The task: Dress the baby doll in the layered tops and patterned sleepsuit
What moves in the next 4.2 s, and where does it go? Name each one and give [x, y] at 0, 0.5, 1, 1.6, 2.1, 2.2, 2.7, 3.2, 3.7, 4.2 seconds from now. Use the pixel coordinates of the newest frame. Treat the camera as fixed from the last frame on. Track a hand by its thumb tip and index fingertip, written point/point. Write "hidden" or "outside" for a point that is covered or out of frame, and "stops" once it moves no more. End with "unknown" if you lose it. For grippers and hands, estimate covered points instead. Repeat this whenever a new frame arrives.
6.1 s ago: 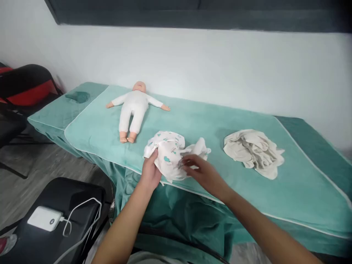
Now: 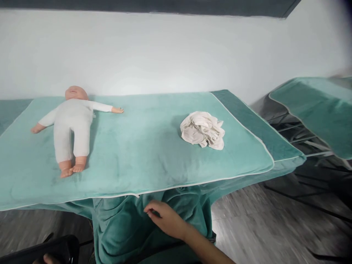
white long-sleeved baby top: [200, 127] [200, 127] [181, 126] [153, 137] [151, 147] [150, 147] [151, 144] [150, 129] [147, 139] [144, 142]
cream patterned baby garment: [211, 136] [211, 136] [197, 134] [168, 141] [178, 145] [190, 142] [221, 144] stops
right hand: [150, 213]/[145, 214] [186, 143]/[187, 137] [174, 117]/[174, 121] [157, 154]/[153, 143] [180, 151]/[178, 146] [198, 143]/[197, 139] [164, 150]/[160, 141] [183, 107]/[185, 109] [186, 125]/[181, 121] [162, 125]/[160, 118]

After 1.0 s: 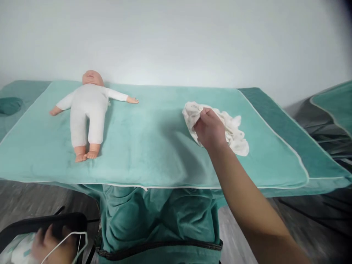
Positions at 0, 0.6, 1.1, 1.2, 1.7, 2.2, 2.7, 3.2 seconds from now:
white sleepsuit with teal pattern: [18, 251] outside stops
white long-sleeved baby top: [206, 123] [170, 132] [167, 142] [166, 142] [168, 139] [174, 123] [165, 133] [160, 137]
cream patterned baby garment: [228, 135] [189, 138] [197, 144] [211, 142] [250, 149] stops
left hand: [78, 224]/[60, 214] [151, 154]/[144, 144] [136, 151]/[135, 147] [134, 150]/[132, 146] [133, 147]/[132, 148] [122, 99]/[115, 101] [118, 122]/[115, 122] [130, 132]/[129, 125]
right hand: [200, 112]/[198, 117] [172, 151]/[169, 139] [198, 151]/[196, 145] [220, 145]/[219, 140] [180, 148]/[176, 137] [216, 100]/[216, 104] [211, 122]/[205, 117] [182, 120]/[180, 112]

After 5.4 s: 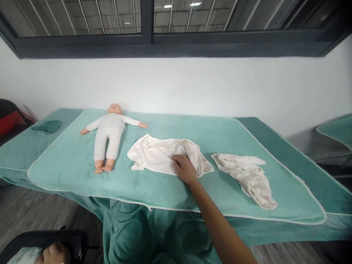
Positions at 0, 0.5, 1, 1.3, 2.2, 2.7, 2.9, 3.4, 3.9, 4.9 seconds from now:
white long-sleeved baby top: [168, 155] [168, 155] [168, 157] [170, 157] [177, 167] [177, 164] [173, 160] [172, 150] [169, 141] [167, 140]
right hand: [175, 161]/[171, 160] [177, 161]/[172, 159] [198, 150]/[201, 151] [196, 148]/[198, 151] [205, 156]/[207, 150] [205, 150]/[210, 149] [209, 154]/[210, 151] [182, 142]/[180, 135] [177, 137]/[176, 128] [178, 155]/[179, 153]

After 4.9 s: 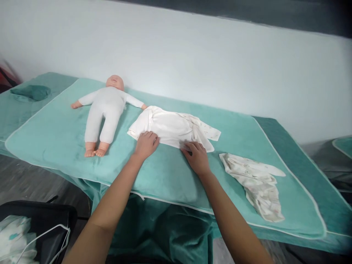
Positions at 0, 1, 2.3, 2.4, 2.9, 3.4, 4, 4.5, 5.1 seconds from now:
white long-sleeved baby top: [172, 128] [174, 133] [174, 135] [174, 135] [176, 134] [174, 135] stops
left hand: [159, 138]/[156, 140] [155, 138]/[152, 143] [155, 137]/[152, 142] [155, 137]/[152, 142] [154, 136]/[151, 142] [135, 132]/[137, 128] [136, 134]/[134, 129] [124, 121]/[125, 116] [151, 143]/[148, 146]
right hand: [183, 148]/[183, 145] [200, 142]/[202, 139] [205, 145]/[204, 146] [215, 137]/[216, 137] [226, 130]/[228, 128] [222, 134]/[221, 130] [158, 125]/[156, 126] [156, 128]/[152, 124] [154, 129]/[151, 126]

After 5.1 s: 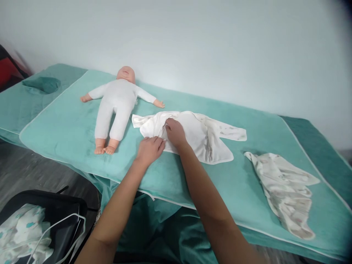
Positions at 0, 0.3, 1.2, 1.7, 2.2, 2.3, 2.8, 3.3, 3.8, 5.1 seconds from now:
right hand: [167, 126]/[163, 123] [162, 127]/[163, 120] [174, 112]/[171, 111] [173, 115]/[171, 110] [171, 116]/[169, 114] [170, 117]/[168, 114] [170, 122]/[168, 116] [163, 132]/[162, 123] [189, 125]/[191, 119] [211, 120]/[214, 122]

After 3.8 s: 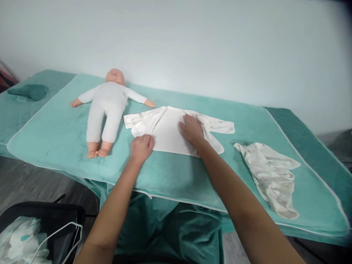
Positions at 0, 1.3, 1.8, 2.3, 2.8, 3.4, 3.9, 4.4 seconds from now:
left hand: [151, 137]/[150, 141] [151, 137]/[150, 140] [151, 137]/[150, 140] [150, 137]/[150, 140] [150, 137]/[150, 140] [150, 137]/[150, 140] [139, 141]/[140, 135] [101, 120]/[95, 110]
right hand: [180, 123]/[182, 117] [200, 117]/[203, 119] [200, 133]/[201, 134] [215, 129]/[217, 133] [211, 139]/[212, 133] [192, 141]/[196, 130] [152, 111]/[155, 102] [111, 79]/[122, 86]

